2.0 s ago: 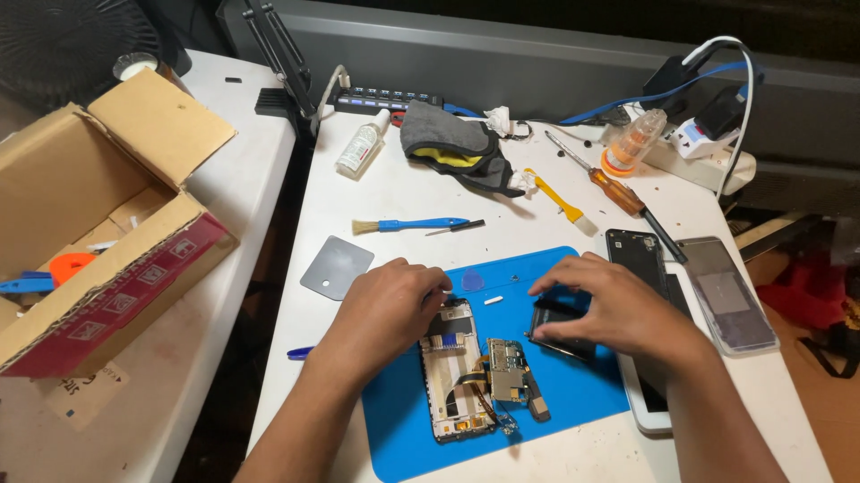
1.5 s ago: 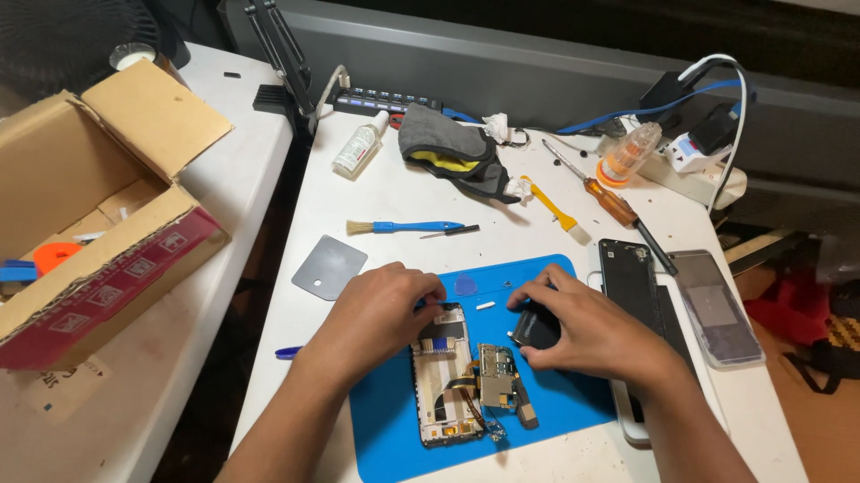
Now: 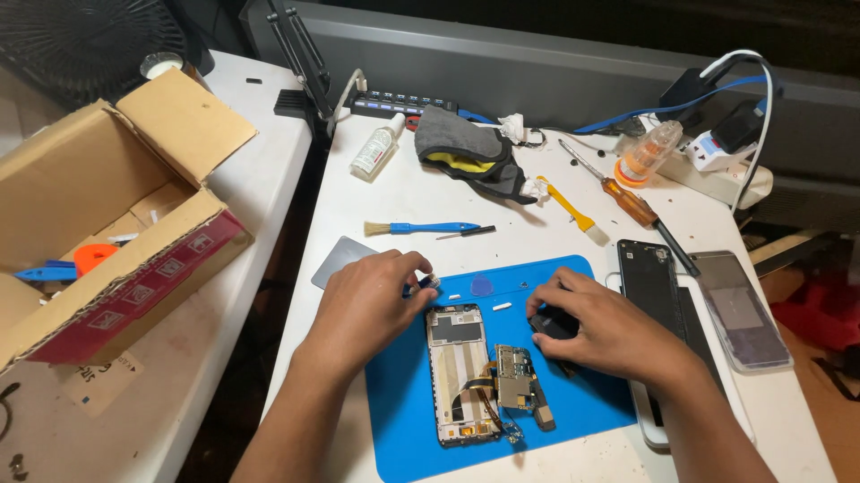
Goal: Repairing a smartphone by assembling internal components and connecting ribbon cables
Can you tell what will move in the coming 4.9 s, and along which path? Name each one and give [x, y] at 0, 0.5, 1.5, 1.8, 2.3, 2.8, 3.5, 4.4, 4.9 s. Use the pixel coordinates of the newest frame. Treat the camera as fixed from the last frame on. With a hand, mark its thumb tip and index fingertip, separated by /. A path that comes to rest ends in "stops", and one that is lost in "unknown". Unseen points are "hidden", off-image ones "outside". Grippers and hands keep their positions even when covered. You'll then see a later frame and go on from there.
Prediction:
blue and clear toothbrush: [363, 322] [350, 306] [365, 316] stops
phone motherboard with orange ribbon cable: [515, 377] [515, 377] [515, 377] [515, 377] [517, 369] [509, 360] [513, 364] [514, 378] [514, 378]
left hand: [422, 289]/[427, 269] [411, 269]/[415, 247] [438, 303]/[449, 292] [467, 314]/[451, 314] [486, 317]/[471, 326] [483, 335]/[493, 334] [458, 328]/[447, 329] [472, 309]/[483, 297] [468, 293]/[475, 287]
right hand: [541, 341]/[528, 308] [535, 340]/[530, 308] [541, 336]/[540, 313] [523, 429]/[495, 345] [526, 405]/[493, 332] [511, 387]/[501, 337] [523, 407]/[489, 334] [515, 318]/[518, 313] [512, 311]/[512, 308]

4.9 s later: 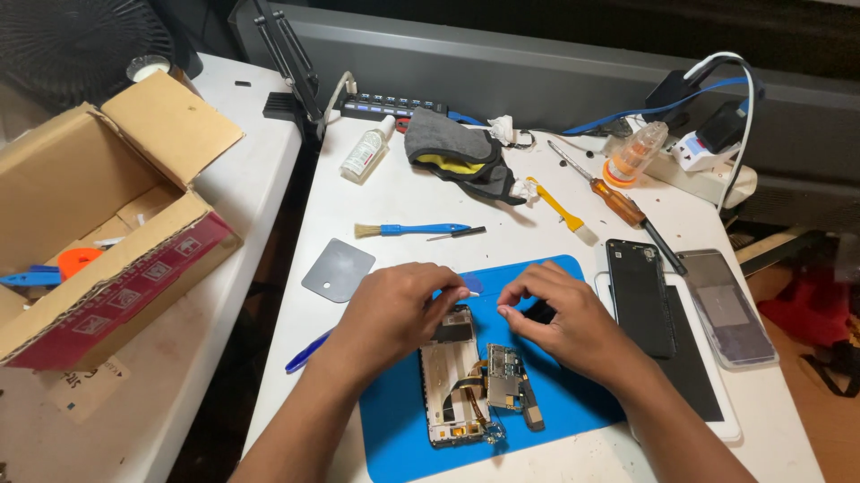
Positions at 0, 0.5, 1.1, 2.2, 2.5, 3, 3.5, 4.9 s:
small white button strip: [501, 307] [487, 309] [491, 304] [486, 317] [485, 323] hidden hidden hidden
left hand: [459, 293]/[465, 287] [470, 305]/[474, 306] [472, 305]/[480, 297] [455, 298]/[459, 299] [458, 314]/[460, 308] [449, 314]/[453, 305] [442, 299]/[452, 286] [509, 420]/[529, 350]
right hand: [502, 311]/[502, 307] [498, 313]/[490, 308] [503, 304]/[494, 307] [523, 331]/[519, 314] [499, 329]/[499, 325] [526, 322]/[524, 300] [527, 339]/[531, 325] [536, 326]/[528, 319]

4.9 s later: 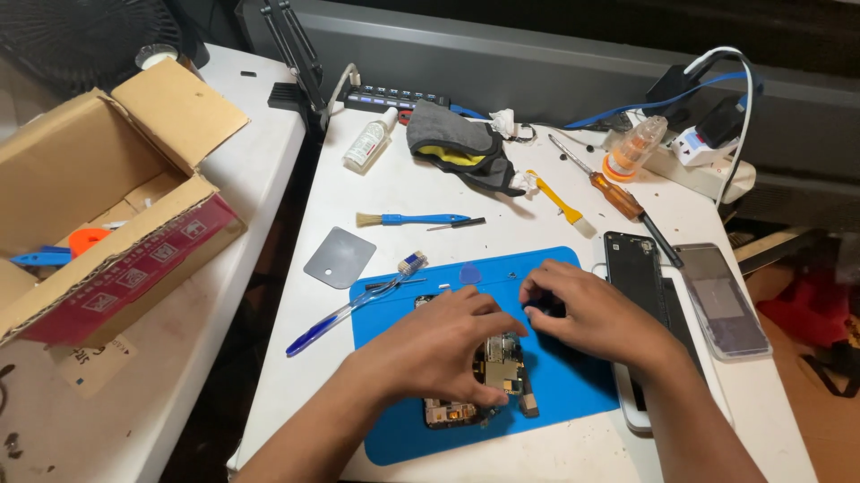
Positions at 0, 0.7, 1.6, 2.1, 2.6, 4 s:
phone motherboard with orange ribbon cable: [503, 364] [398, 379] [385, 379] [385, 368] [385, 368] [388, 382]
left hand: [504, 404]/[524, 337] [404, 415]/[397, 338] [383, 422]/[377, 344] [385, 411]/[379, 339] [388, 390]/[386, 359] [383, 382]/[392, 369]
right hand: [532, 315]/[525, 308] [512, 325]/[493, 306] [485, 406]/[467, 346] [483, 376]/[487, 366] [495, 384]/[487, 373] [521, 324]/[510, 309]

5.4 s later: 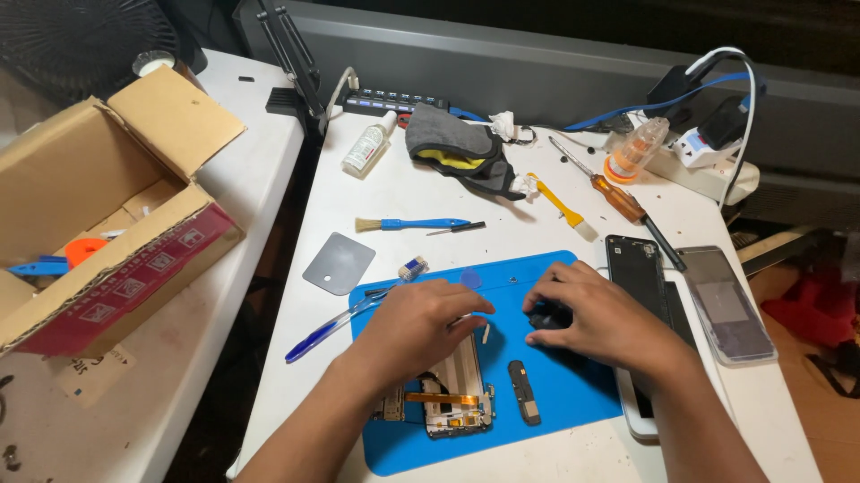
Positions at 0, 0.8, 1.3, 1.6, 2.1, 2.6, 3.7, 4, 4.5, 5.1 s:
blue and clear toothbrush: [355, 310] [356, 309] [359, 310] [360, 310] [357, 295] [359, 298] [355, 298] [355, 293] [351, 281] [351, 281]
small white button strip: [485, 333] [485, 333] [485, 333] [485, 333] [485, 333] [485, 333] [506, 318] [501, 323] [500, 319] [518, 335]
left hand: [478, 319]/[490, 313] [402, 269]/[413, 251] [408, 280]/[419, 261] [412, 282]/[425, 260] [420, 278]/[430, 268] [423, 278]/[432, 271] [404, 291]/[413, 287] [413, 279]/[418, 279] [430, 280]/[457, 281] [432, 302]/[457, 293]
right hand: [534, 342]/[532, 310] [515, 325]/[508, 308] [516, 322]/[506, 310] [517, 338]/[509, 319] [519, 322]/[502, 317] [524, 323]/[504, 318] [517, 327]/[520, 323] [513, 330]/[511, 322] [509, 325]/[513, 323] [521, 419]/[518, 376]

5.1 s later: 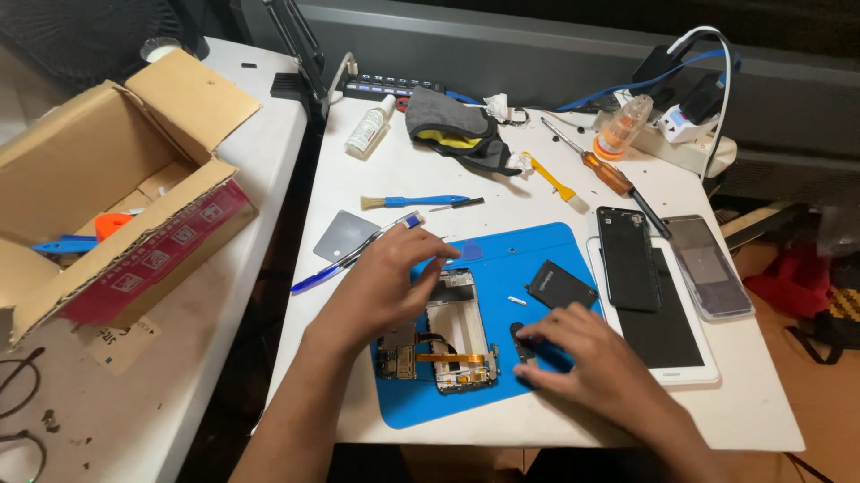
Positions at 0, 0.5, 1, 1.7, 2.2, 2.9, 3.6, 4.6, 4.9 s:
phone motherboard with orange ribbon cable: [396, 350] [396, 353] [400, 359] [413, 360] [420, 352] [422, 359] [424, 364] [431, 366] [444, 352]
oblong black speaker module: [525, 349] [529, 333] stops
left hand: [438, 266]/[461, 257] [409, 396]/[402, 312] [412, 397]/[404, 317] [427, 394]/[413, 313] [436, 387]/[420, 308] [440, 392]/[429, 310] [442, 391]/[432, 332] [449, 391]/[436, 345] [458, 383]/[446, 333]
right hand: [522, 375]/[518, 338] [535, 355]/[530, 320] [490, 391]/[491, 352] [503, 377]/[501, 364] [506, 375]/[506, 370] [512, 375]/[505, 371] [516, 373]/[514, 364] [514, 378]/[511, 371] [480, 351]/[466, 312]

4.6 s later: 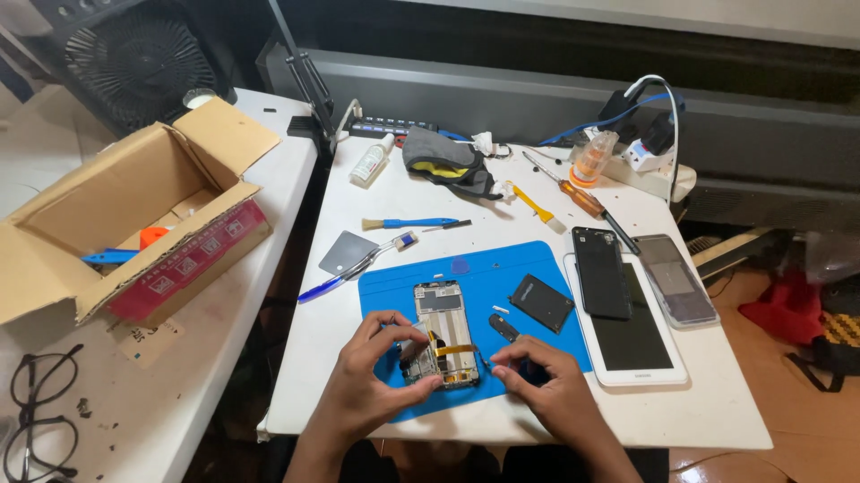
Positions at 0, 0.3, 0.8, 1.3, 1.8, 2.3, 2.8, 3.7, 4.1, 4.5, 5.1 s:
phone motherboard with orange ribbon cable: [421, 358] [431, 343] [438, 338] [440, 335] [440, 339] [440, 316] [454, 296] [447, 293] [445, 292] [440, 292] [438, 290]
left hand: [435, 378]/[424, 337] [443, 371]/[432, 325] [451, 363]/[441, 318] [458, 367]/[448, 303] [442, 373]/[445, 311] [433, 325]/[431, 312] [423, 283]/[448, 263] [421, 296]/[432, 274] [421, 295]/[430, 275] [417, 293]/[426, 273] [416, 292]/[423, 274]
right hand: [495, 371]/[493, 365] [462, 342]/[450, 309] [459, 342]/[448, 319] [457, 343]/[447, 307] [452, 347]/[447, 325] [467, 316]/[444, 321] [464, 299]/[452, 306] [466, 342]/[466, 298] [464, 339]/[460, 276] [469, 328]/[464, 286] [482, 315]/[474, 288]

